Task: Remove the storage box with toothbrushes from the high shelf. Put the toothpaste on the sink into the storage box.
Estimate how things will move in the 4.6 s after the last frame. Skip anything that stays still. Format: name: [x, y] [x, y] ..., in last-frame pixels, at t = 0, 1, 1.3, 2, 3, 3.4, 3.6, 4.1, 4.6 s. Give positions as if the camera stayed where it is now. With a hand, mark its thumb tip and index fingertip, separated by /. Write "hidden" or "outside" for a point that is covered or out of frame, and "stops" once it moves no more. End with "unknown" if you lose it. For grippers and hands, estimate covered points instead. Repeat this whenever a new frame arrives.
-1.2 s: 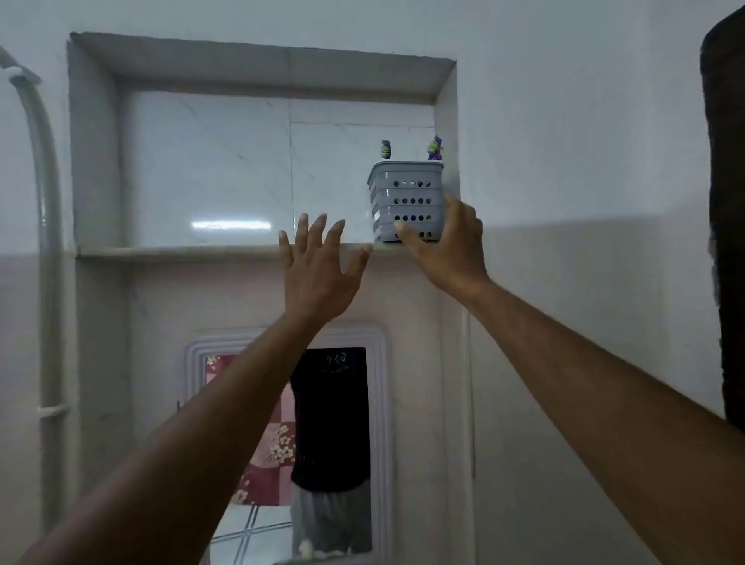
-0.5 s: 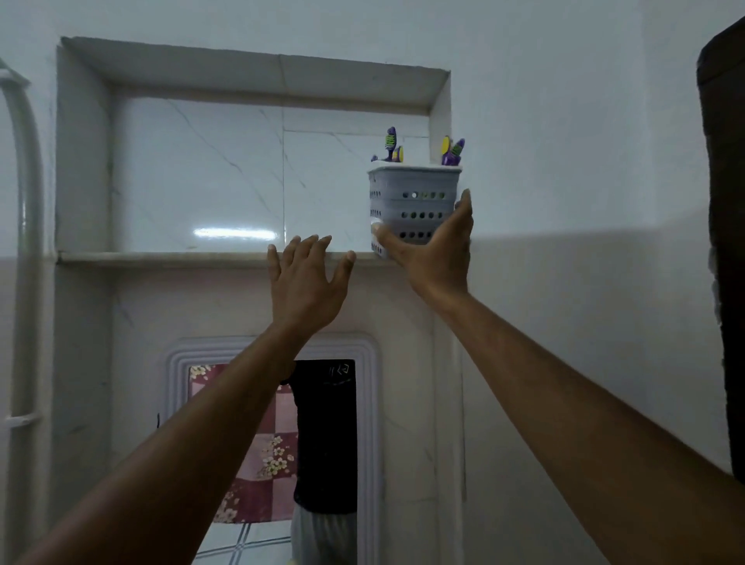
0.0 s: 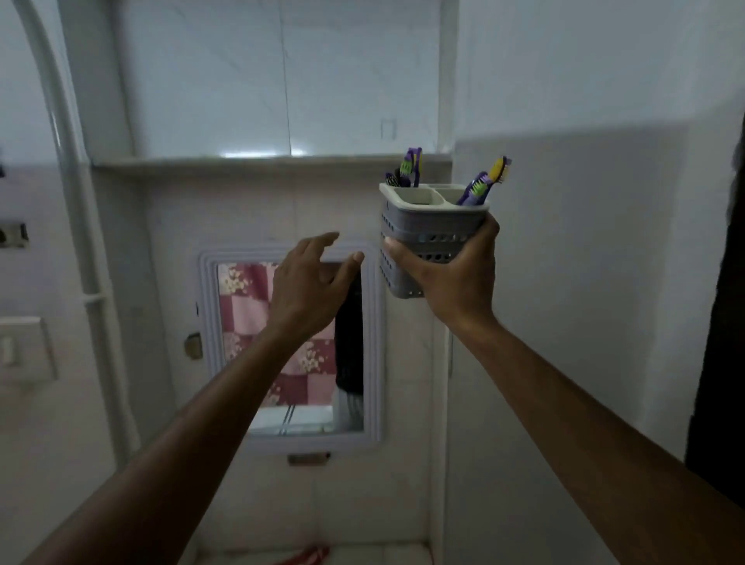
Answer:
grey perforated toothbrush storage box: [433, 239] [350, 564] outside outside outside stops
red and purple toothpaste tube: hidden outside outside [357, 509] [370, 564] stops
orange-red toothpaste tube: [305, 557] [305, 557] [305, 557] [305, 557] [292, 564] outside outside [322, 527] outside
left hand: [358, 255]/[336, 235] outside outside [363, 505]/[351, 497] [265, 563]/outside outside/[259, 558] [275, 560]/[264, 560] [309, 489]/[311, 485] [341, 548]/[342, 533]
right hand: [387, 240]/[466, 207] outside/[381, 538] outside outside outside outside stops

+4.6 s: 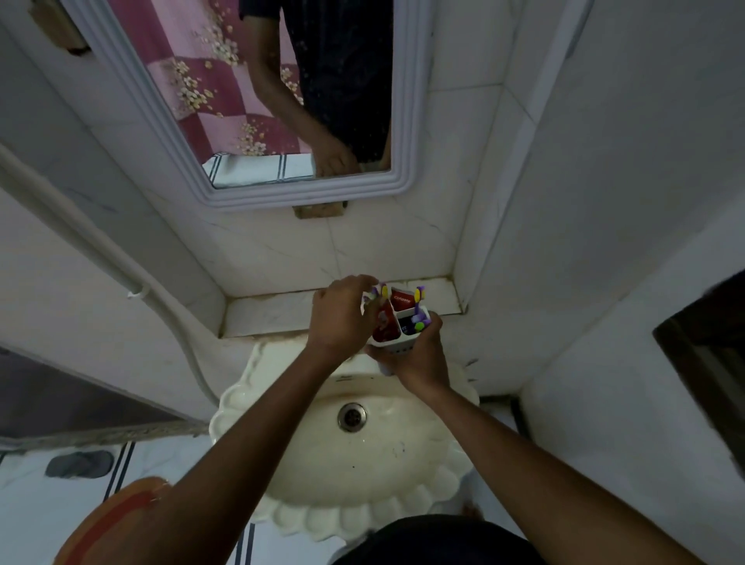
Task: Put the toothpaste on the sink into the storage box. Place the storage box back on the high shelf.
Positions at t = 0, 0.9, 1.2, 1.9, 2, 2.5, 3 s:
grey perforated toothbrush storage box: [397, 323] [407, 284] [447, 178] hidden hidden hidden hidden
red and purple toothpaste tube: [403, 301] [416, 243] [464, 99] hidden hidden hidden hidden
orange-red toothpaste tube: [387, 322] [395, 259] [426, 120] hidden hidden hidden hidden
left hand: [377, 296]/[375, 282] [331, 254]/[322, 238] [324, 140]/[303, 116] unknown
right hand: [363, 346]/[420, 312] [373, 284]/[439, 255] [399, 164]/[495, 115] unknown

